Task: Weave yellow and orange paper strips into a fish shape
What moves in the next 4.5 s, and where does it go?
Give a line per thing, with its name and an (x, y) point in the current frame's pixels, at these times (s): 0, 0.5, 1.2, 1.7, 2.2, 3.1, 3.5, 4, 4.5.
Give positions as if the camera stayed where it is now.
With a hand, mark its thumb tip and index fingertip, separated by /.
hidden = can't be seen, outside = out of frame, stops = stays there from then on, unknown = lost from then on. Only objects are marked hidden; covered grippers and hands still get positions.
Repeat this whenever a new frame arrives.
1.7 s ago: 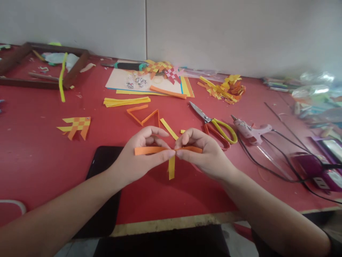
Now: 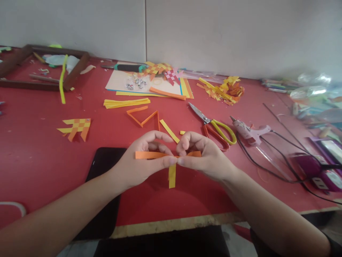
orange paper strip: (168, 156) (168, 151) (168, 150) (169, 150) (165, 148) stops
folded yellow paper strip: (172, 176) (170, 173) (170, 170) (170, 170) (166, 165) (166, 165) (167, 168) stops
left hand: (178, 157)/(168, 143) (175, 153)/(166, 139) (173, 149)/(165, 140) (172, 146)/(164, 139) (170, 144)/(160, 140) (170, 146)/(163, 142) (172, 152)/(164, 145) (171, 150)/(162, 143) (170, 148)/(163, 142)
right hand: (176, 161)/(186, 151) (176, 157)/(184, 150) (177, 154)/(184, 147) (178, 152)/(188, 145) (200, 121)/(201, 124) (183, 137)/(181, 134) (172, 152)/(171, 155) (172, 150)/(177, 152) (176, 145)/(176, 146)

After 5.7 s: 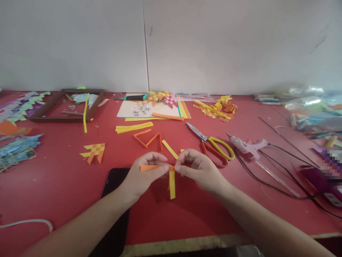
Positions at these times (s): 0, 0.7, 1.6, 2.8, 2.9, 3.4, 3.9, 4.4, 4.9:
orange paper strip: (168, 168) (167, 167) (162, 160) (169, 168) (165, 164) (165, 161) (160, 157) (164, 163) (164, 163)
folded yellow paper strip: (172, 184) (169, 184) (166, 174) (167, 182) (166, 179) (164, 176) (168, 170) (170, 174) (171, 179)
folded yellow paper strip: (183, 151) (183, 151) (186, 150) (174, 161) (182, 168) (189, 157) (175, 158) (173, 165) (174, 178)
left hand: (169, 166)/(164, 162) (172, 168)/(168, 169) (165, 159)/(161, 162) (173, 170)/(171, 166) (170, 165)/(169, 163) (166, 161)/(165, 161) (164, 157)/(160, 155) (169, 166)/(164, 162) (169, 167)/(164, 161)
right hand: (176, 167)/(180, 165) (174, 168)/(172, 160) (187, 150)/(189, 152) (174, 168)/(177, 173) (176, 166)/(176, 167) (184, 157)/(182, 152) (181, 165)/(178, 165) (175, 164)/(178, 163) (175, 167)/(179, 171)

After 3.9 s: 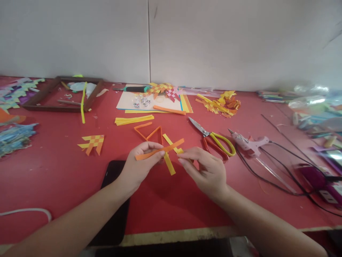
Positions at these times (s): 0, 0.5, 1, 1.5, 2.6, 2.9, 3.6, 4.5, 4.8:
orange paper strip: (161, 151) (165, 156) (165, 157) (166, 157) (165, 157) (166, 159) (166, 164) (167, 168) (167, 168)
folded yellow paper strip: (169, 163) (171, 168) (172, 172) (172, 171) (170, 172) (169, 174) (168, 178) (168, 183) (168, 183)
folded yellow paper strip: (180, 151) (177, 159) (178, 172) (178, 173) (175, 173) (175, 175) (174, 180) (174, 184) (174, 184)
left hand: (166, 151)/(161, 149) (170, 160)/(165, 156) (171, 161)/(165, 155) (172, 162)/(165, 156) (170, 161)/(165, 157) (171, 162)/(166, 156) (171, 168)/(168, 158) (171, 172)/(168, 166) (171, 172)/(168, 167)
right hand: (183, 159)/(179, 159) (176, 158)/(179, 157) (176, 160)/(180, 165) (176, 161)/(181, 166) (175, 163)/(180, 166) (180, 160)/(181, 157) (177, 164)/(174, 166) (178, 166)/(176, 170) (178, 166)/(176, 170)

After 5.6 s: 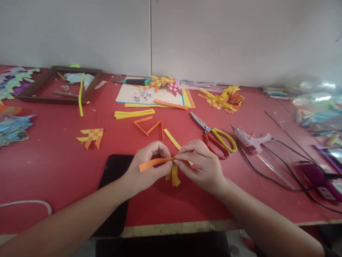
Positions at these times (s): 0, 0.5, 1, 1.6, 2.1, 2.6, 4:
folded yellow paper strip: (175, 175) (174, 177) (174, 174) (177, 176) (175, 174) (176, 174) (181, 179)
right hand: (177, 159)/(175, 159) (178, 161)/(179, 162) (180, 156)/(178, 153) (178, 159)/(177, 159) (178, 160)/(177, 162) (178, 160)/(175, 161) (181, 161)/(177, 166)

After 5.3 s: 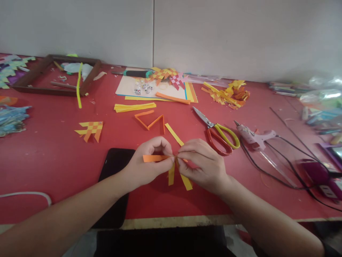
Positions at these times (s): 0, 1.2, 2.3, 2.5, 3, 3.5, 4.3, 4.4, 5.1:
orange paper strip: (167, 158) (164, 156) (170, 150) (167, 144) (167, 144) (171, 147) (163, 143) (165, 142) (166, 146)
folded yellow paper strip: (172, 173) (170, 174) (177, 166) (171, 162) (172, 162) (172, 164) (170, 157) (170, 157) (170, 161)
folded yellow paper strip: (185, 177) (181, 173) (188, 166) (192, 155) (184, 163) (180, 167) (193, 157) (196, 158) (175, 152)
left hand: (173, 159)/(167, 155) (173, 158)/(165, 153) (175, 149)/(174, 144) (169, 142)/(165, 141) (172, 145)/(166, 140) (174, 148)/(170, 143) (168, 144)/(166, 139) (169, 144)/(166, 139) (171, 147)/(170, 145)
right hand: (180, 158)/(178, 160) (183, 154)/(182, 156) (181, 147)/(181, 143) (193, 137)/(194, 137) (182, 146)/(185, 139) (178, 151)/(185, 143) (202, 147)/(202, 143) (202, 151)/(202, 146) (181, 150)/(179, 149)

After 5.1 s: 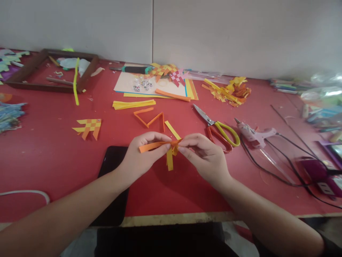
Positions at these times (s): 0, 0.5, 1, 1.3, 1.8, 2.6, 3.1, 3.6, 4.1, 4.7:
orange paper strip: (166, 143) (168, 146) (169, 150) (168, 149) (170, 152) (170, 150) (172, 148) (178, 144) (178, 146) (180, 150)
folded yellow paper strip: (169, 159) (171, 160) (170, 165) (169, 165) (171, 171) (169, 169) (174, 165) (176, 161) stops
folded yellow paper strip: (175, 150) (176, 157) (175, 163) (175, 163) (178, 171) (176, 169) (180, 165) (183, 162) (181, 161) (179, 162)
left hand: (171, 145)/(169, 142) (174, 150)/(172, 143) (175, 155)/(173, 142) (173, 153)/(170, 139) (177, 154)/(171, 140) (178, 155)/(171, 143) (179, 154)/(168, 144) (172, 151)/(174, 148) (174, 149)/(171, 149) (177, 155)/(178, 152)
right hand: (181, 148)/(179, 147) (178, 149)/(180, 148) (178, 151)/(180, 150) (179, 149)/(178, 147) (179, 152)/(181, 157) (180, 150)/(181, 154) (180, 149)/(182, 152) (183, 145)/(186, 151) (182, 147)/(184, 152) (182, 152)/(182, 154)

